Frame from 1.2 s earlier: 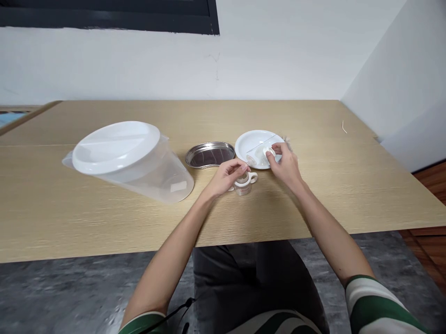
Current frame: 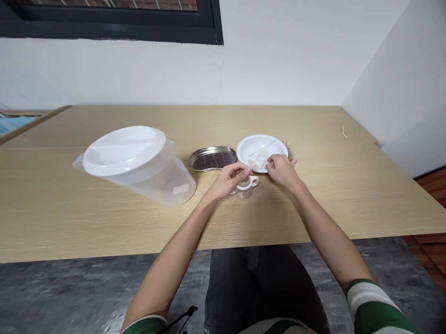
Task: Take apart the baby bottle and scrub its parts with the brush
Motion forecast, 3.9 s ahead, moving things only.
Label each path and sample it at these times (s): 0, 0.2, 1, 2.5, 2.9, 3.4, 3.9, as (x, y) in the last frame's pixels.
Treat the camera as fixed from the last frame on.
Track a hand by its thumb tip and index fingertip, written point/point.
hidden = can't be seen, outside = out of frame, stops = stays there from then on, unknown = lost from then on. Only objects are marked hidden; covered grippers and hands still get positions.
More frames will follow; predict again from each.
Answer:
left hand: (253, 171)/(250, 176) (253, 171)/(250, 176) (256, 188)/(253, 169) (249, 184)/(248, 172) (250, 190)/(250, 174) (250, 195)/(252, 175) (245, 200)/(251, 179)
right hand: (269, 164)/(267, 165) (267, 161)/(264, 157) (285, 152)/(279, 144) (284, 150)/(291, 147) (281, 153)/(286, 149) (280, 153)/(287, 148) (302, 143)/(298, 145)

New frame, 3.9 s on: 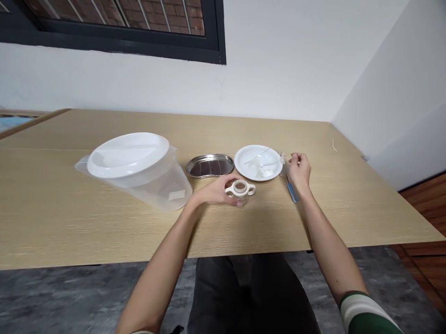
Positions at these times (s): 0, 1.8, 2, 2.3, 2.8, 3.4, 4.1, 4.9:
translucent pitcher with white lid: (139, 172) (139, 172) (139, 172) (153, 177) (178, 183) (229, 177) (236, 170) (238, 166)
left hand: (242, 206)/(248, 186) outside/(28, 183) (64, 157)/(69, 168) (90, 156)/(96, 170) (117, 137)/(105, 157) (209, 140)/(185, 145) (228, 140)/(213, 138) (232, 135)/(218, 132)
right hand: (295, 154)/(292, 156) (313, 156)/(310, 166) (311, 157)/(309, 167) (308, 159)/(307, 168) (305, 158)/(305, 167) stops

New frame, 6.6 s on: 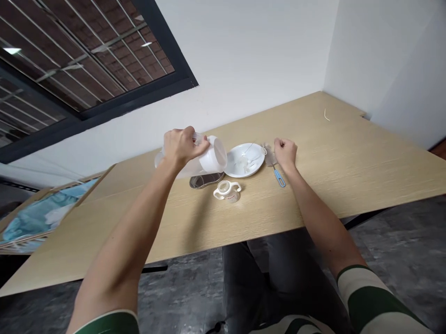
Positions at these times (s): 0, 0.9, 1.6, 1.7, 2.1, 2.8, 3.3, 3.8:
translucent pitcher with white lid: (197, 160) (206, 148) (234, 145) (233, 144) (206, 153) (216, 144) (206, 158) (228, 143)
left hand: (204, 139)/(195, 143) (216, 127)/(207, 130) (241, 124)/(233, 127) (242, 124)/(233, 126) (219, 130)/(212, 133) (228, 121)/(220, 123) (218, 131)/(211, 131) (232, 114)/(224, 113)

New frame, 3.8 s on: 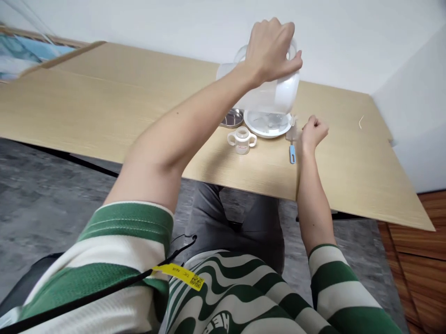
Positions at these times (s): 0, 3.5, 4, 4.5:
translucent pitcher with white lid: (263, 91) (148, 98) (143, 87) (143, 87)
left hand: (298, 54)/(287, 48) (67, 55)/(93, 80) (50, 49)/(82, 75) (83, 23)/(63, 12)

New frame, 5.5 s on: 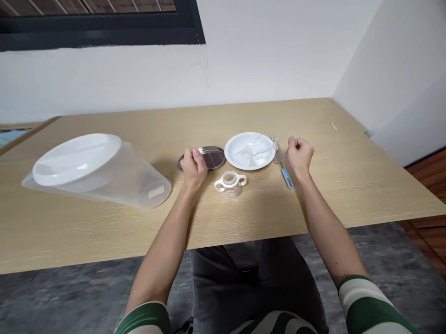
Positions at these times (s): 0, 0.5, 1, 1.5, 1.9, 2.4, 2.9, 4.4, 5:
left hand: (198, 152)/(198, 159) (205, 156)/(200, 166) (207, 157)/(202, 166) (206, 157)/(203, 166) (207, 158)/(205, 167) (207, 157)/(205, 167) (208, 158)/(205, 168) (212, 159)/(209, 168) (213, 159)/(210, 168)
right hand: (291, 137)/(294, 152) (284, 140)/(289, 155) (286, 140)/(288, 155) (286, 140)/(288, 154) (285, 140)/(287, 154) (286, 140)/(287, 154) (287, 139)/(287, 154) (286, 142)/(288, 142) (287, 141)/(287, 144)

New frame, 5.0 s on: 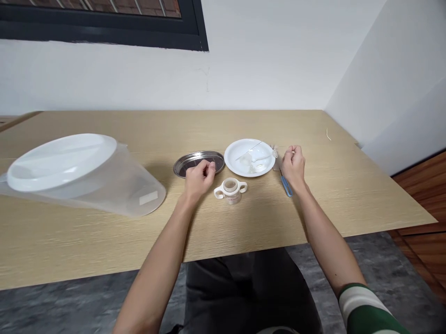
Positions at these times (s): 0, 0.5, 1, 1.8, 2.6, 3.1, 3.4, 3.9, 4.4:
right hand: (288, 150)/(287, 152) (288, 151)/(288, 155) (285, 149)/(287, 160) (282, 150)/(283, 152) (285, 151)/(288, 151) (294, 149)/(292, 152) (295, 149)/(292, 154) (293, 151)/(292, 160) (275, 186)/(290, 189)

